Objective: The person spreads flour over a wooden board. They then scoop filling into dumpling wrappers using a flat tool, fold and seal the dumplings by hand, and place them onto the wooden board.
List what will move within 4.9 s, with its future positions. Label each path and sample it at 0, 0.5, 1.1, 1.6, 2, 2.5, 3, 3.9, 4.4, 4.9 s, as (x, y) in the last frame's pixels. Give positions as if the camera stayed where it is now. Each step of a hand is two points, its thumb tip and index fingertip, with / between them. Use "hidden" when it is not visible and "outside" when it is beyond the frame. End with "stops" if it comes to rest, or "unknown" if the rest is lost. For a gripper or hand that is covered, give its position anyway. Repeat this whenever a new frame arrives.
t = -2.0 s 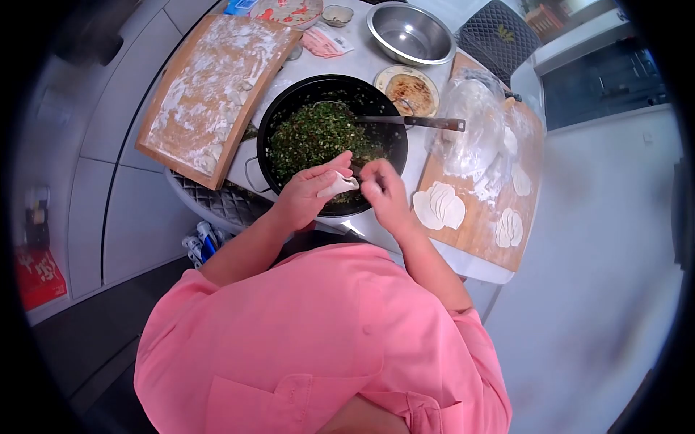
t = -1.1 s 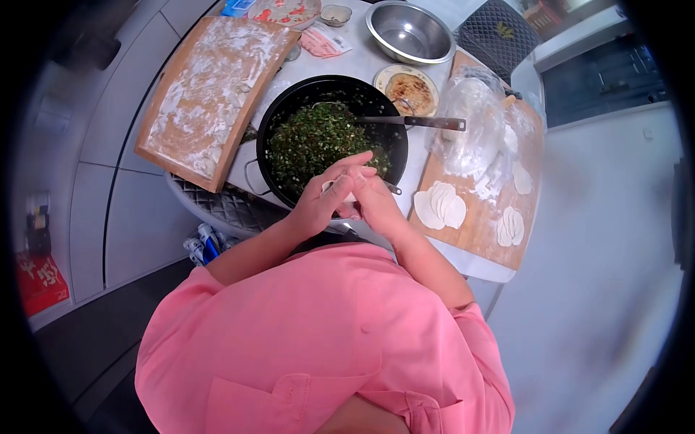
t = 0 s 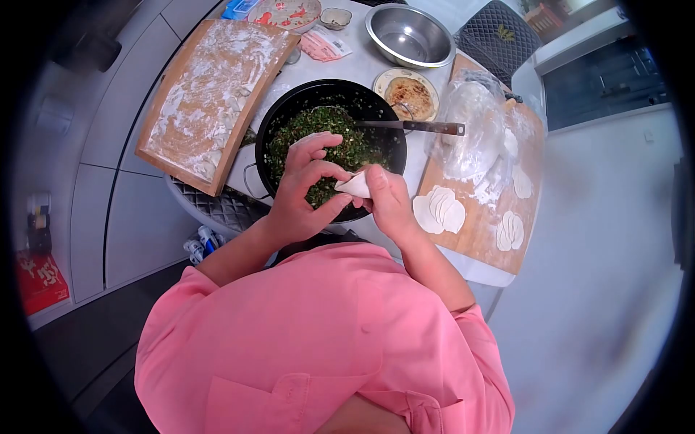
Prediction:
first white dumpling: (354, 186) (350, 182) (357, 209) (352, 189) (305, 181) (187, 167) (190, 166) stops
round white dumpling wrapper: hidden hidden hidden hidden hidden hidden (439, 207) (455, 216) (438, 217) (287, 175)
flat metal filling spatula: (381, 189) (381, 189) (381, 189) (381, 189) (381, 189) (381, 189) (381, 189) (381, 189) (381, 189) (362, 180)
left hand: (345, 198)/(344, 179) (364, 200)/(365, 161) (364, 190)/(390, 174) (345, 168)/(368, 167) (300, 179)/(303, 173) (184, 163)/(185, 161) (182, 167)/(189, 158) (243, 161)/(251, 150) (366, 177)/(378, 175) (298, 176)/(304, 164)
right hand: (372, 167)/(352, 193) (370, 168)/(355, 196) (368, 187)/(355, 200) (355, 177)/(343, 195) (307, 206)/(318, 175) (307, 179)/(308, 176) (404, 182)/(396, 184) (460, 209)/(462, 203) (452, 219)/(453, 211) (373, 186)/(374, 181)

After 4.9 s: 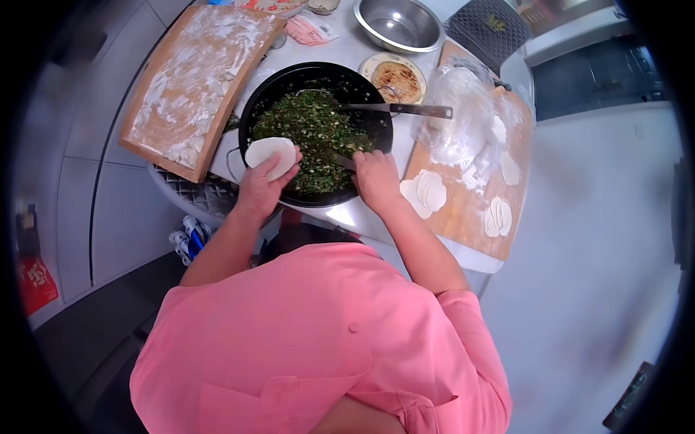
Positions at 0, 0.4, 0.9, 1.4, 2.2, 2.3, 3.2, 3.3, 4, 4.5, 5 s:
round white dumpling wrapper: (270, 157) (240, 157) (270, 173) (298, 155) (280, 145) (281, 146) (267, 159) (274, 163) (292, 150) (299, 154) (296, 146)
flat metal filling spatula: (347, 163) (350, 147) (328, 152) (316, 151) (292, 152) (291, 149) (323, 155) (319, 154) (304, 149) (296, 156) (294, 158)
left hand: (282, 158)/(288, 147) (244, 167)/(251, 143) (266, 166)/(272, 158) (291, 135)/(299, 132) (275, 133)/(287, 126) (267, 129)/(288, 125) (253, 137)/(269, 136) (269, 145)/(278, 139) (279, 123)/(302, 120) (272, 128)/(300, 128) (267, 121)/(299, 120)
right hand: (359, 169)/(360, 164) (364, 162)/(364, 154) (332, 154)/(327, 152) (335, 158)/(328, 147) (325, 172)/(307, 156) (324, 169)/(307, 151) (342, 161)/(333, 157) (342, 160)/(333, 155) (338, 173)/(327, 156) (334, 178)/(322, 161) (332, 180)/(317, 162)

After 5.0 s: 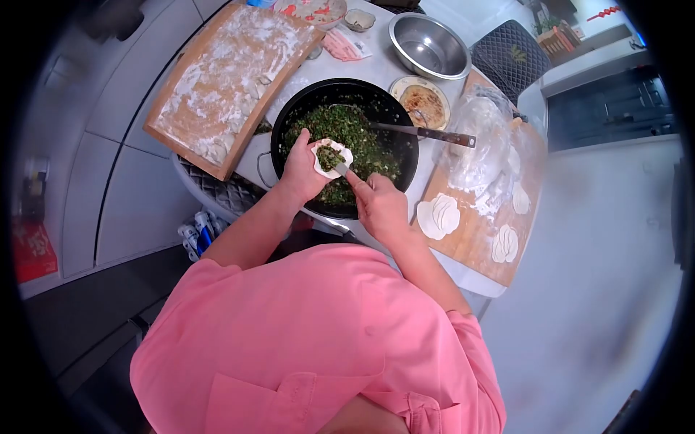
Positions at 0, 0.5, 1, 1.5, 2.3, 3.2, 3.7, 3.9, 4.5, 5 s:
round white dumpling wrapper: (332, 158) (324, 157) (347, 178) (363, 188) (367, 192) (363, 213) (351, 191) (333, 185) (194, 133) (207, 137)
flat metal filling spatula: (344, 170) (360, 180) (374, 194) stops
left hand: (305, 131)/(334, 133) (303, 129)/(331, 130) (353, 188)/(363, 168) (362, 179)/(376, 179) (366, 183)/(384, 176) (370, 185)/(395, 185) (349, 175)/(371, 175) (325, 180)/(336, 173) (199, 130)/(201, 128) (203, 134)/(208, 130)
right hand: (362, 195)/(350, 176) (362, 190)/(361, 174) (353, 188)/(357, 181) (379, 172)/(375, 166) (356, 189)/(342, 185) (373, 188)/(355, 196) (355, 177)/(339, 195) (310, 201)/(320, 196) (309, 173)/(320, 159) (454, 194)/(452, 194)

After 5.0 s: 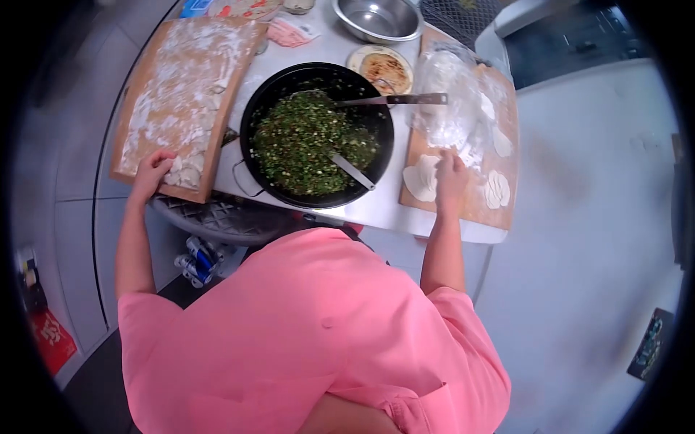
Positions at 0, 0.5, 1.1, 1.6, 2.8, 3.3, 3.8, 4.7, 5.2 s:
wavy-edged white dumpling wrapper: (431, 174) (431, 174) (430, 175) (427, 183) (272, 183) (290, 182) (292, 145) (297, 159) (302, 141)
flat metal filling spatula: (352, 170) (352, 170) (352, 170) (352, 170) (323, 166) (322, 157) (314, 158) (328, 151) (323, 151)
left hand: (171, 162)/(174, 157) (185, 129)/(185, 116) (349, 161)/(355, 148) (370, 166)/(379, 159) (262, 179)/(268, 166) (280, 174)/(288, 163) (276, 139)/(290, 130) (276, 144)/(295, 138) (274, 120)/(299, 119)
right hand: (438, 155)/(436, 155) (449, 171)/(450, 173) (444, 175)/(447, 173) (448, 175)/(447, 171) (329, 162)/(329, 167) (333, 159)/(328, 162) (345, 180)/(324, 156) (341, 157)/(333, 153) (351, 176)/(335, 154)

